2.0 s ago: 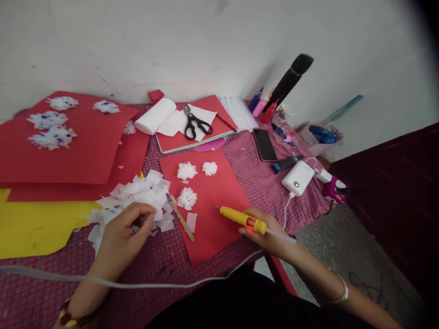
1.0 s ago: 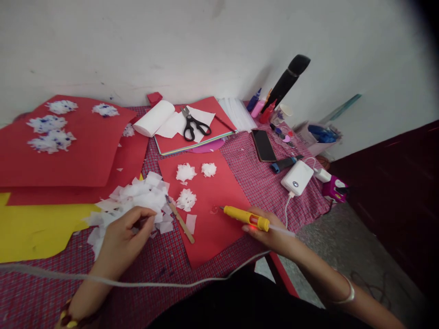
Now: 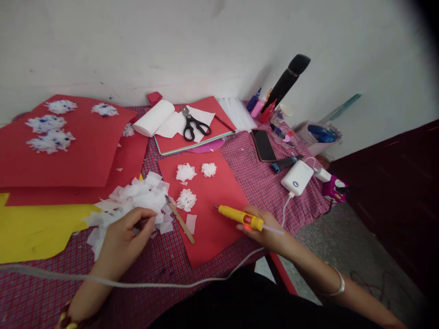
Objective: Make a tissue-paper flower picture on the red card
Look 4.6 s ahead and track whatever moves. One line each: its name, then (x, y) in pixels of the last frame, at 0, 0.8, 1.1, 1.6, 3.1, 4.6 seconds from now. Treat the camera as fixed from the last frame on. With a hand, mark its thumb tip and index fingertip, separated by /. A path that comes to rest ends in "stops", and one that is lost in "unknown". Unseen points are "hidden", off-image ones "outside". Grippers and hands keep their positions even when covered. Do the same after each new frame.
yellow hot glue gun: (241, 218) (247, 223) (247, 224) (247, 218) (254, 211) (309, 148)
right hand: (237, 225)/(244, 225) (244, 231)/(248, 230) (244, 231)/(251, 232) (244, 226)/(247, 223) (257, 223)/(252, 221) (302, 152)/(312, 150)

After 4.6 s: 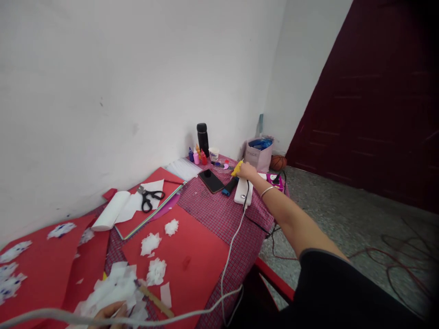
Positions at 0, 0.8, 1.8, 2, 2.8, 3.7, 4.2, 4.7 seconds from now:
yellow hot glue gun: (237, 168) (235, 177) stops
wooden stick tool with purple tip: (155, 300) (158, 306) (157, 291) (174, 267) (185, 262) (183, 259) (171, 242) (172, 241)
small white tissue square: hidden (107, 311) (108, 304) (122, 287) (137, 286) (125, 295) (136, 277) (155, 260)
right hand: (234, 174)/(241, 168) (155, 304)/(157, 304) (159, 295)/(152, 311) (166, 273)/(163, 278) (167, 274)/(161, 282) (165, 271)/(159, 276) (156, 241)/(157, 252) (162, 243)/(162, 249)

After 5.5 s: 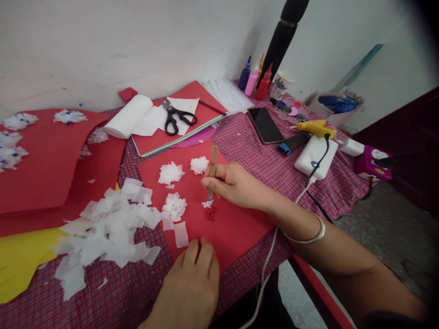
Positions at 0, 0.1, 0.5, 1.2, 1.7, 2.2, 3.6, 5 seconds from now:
wooden stick tool with purple tip: (212, 174) (211, 174) (208, 181) (220, 168) (216, 200) (209, 216) (209, 218) (218, 170)
small white tissue square: (181, 235) (181, 235) (181, 235) (181, 233) (164, 235) (162, 232) (160, 234) (216, 204)
left hand: (205, 269)/(214, 250) (205, 269)/(213, 251) (205, 269)/(214, 250) (179, 251)/(182, 252) (153, 229)/(149, 241) (154, 224)/(152, 239) (157, 235)/(155, 233) (177, 239)/(184, 231)
right hand: (201, 181)/(212, 192) (200, 183)/(210, 194) (199, 187)/(210, 197) (204, 171)/(215, 185) (198, 209)/(191, 214) (191, 227)/(181, 236) (192, 230)/(179, 231) (212, 175)/(213, 185)

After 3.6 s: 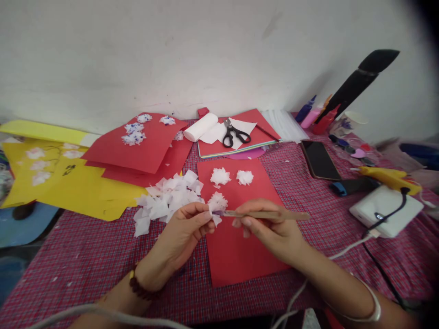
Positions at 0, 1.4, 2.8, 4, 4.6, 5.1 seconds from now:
wooden stick tool with purple tip: (262, 215) (266, 184) (271, 181) (257, 210) (260, 204) (258, 201)
small white tissue square: (215, 215) (255, 212) (250, 215) stops
small white tissue square: hidden hidden (193, 223) (211, 212) (217, 215) (224, 222)
left hand: (213, 214)/(210, 213) (219, 227)/(226, 223) (202, 218)/(204, 214) (216, 217)/(215, 216) (217, 217)/(216, 217) (219, 223)/(224, 222)
right hand: (243, 220)/(236, 215) (260, 186)/(259, 195) (257, 185)/(256, 195) (239, 213)/(230, 212) (246, 206)/(238, 207) (243, 211)/(237, 209)

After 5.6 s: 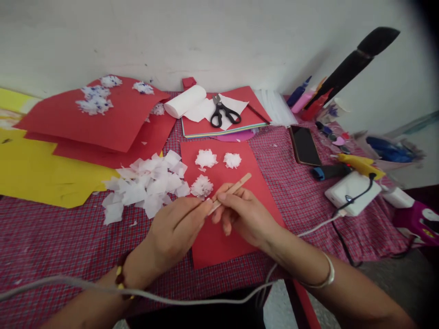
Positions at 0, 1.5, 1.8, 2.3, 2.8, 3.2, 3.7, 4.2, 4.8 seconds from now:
wooden stick tool with purple tip: (229, 193) (247, 181) (245, 182) (250, 178) (254, 176) (256, 177) (265, 189) (252, 195) (250, 190)
small white tissue square: (209, 207) (232, 200) (231, 198) (234, 197) (232, 198) (232, 198) hidden hidden hidden
small white tissue square: hidden hidden hidden hidden hidden (175, 203) (194, 188) (201, 197) (204, 196)
left hand: (198, 212)/(211, 203) (229, 194)/(228, 197) (227, 189)/(225, 194) (213, 178)/(219, 178) (169, 218)/(169, 223) (179, 210)/(183, 211) (195, 189)/(188, 189) (202, 199)/(197, 192) (200, 198)/(201, 194)
right hand: (219, 191)/(218, 199) (234, 190)/(234, 200) (234, 190)/(234, 198) (238, 186)/(239, 196) (238, 185)/(237, 196) (239, 186)/(238, 197) (243, 191)/(232, 189) (232, 198)/(221, 196) (230, 193)/(222, 192)

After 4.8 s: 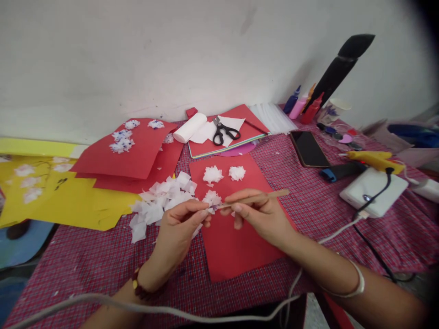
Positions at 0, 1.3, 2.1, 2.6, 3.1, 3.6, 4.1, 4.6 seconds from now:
wooden stick tool with purple tip: (250, 200) (264, 181) (264, 183) (265, 183) (250, 193) (246, 197) (258, 184) (263, 190)
small white tissue square: (211, 210) (248, 211) (246, 211) (244, 209) stops
small white tissue square: hidden hidden hidden hidden hidden (195, 229) (195, 229) (196, 209)
left hand: (209, 212)/(208, 208) (232, 210)/(231, 218) (233, 212)/(229, 219) (235, 212)/(235, 217) (238, 206)/(242, 210) (215, 192)/(222, 183) (177, 231)/(188, 225) (197, 212)/(196, 222)
right hand: (233, 205)/(226, 204) (250, 188)/(256, 200) (250, 192)/(259, 204) (250, 191)/(262, 205) (239, 205)/(240, 213) (237, 205)/(240, 213) (244, 195)/(250, 206) (245, 198)/(246, 211)

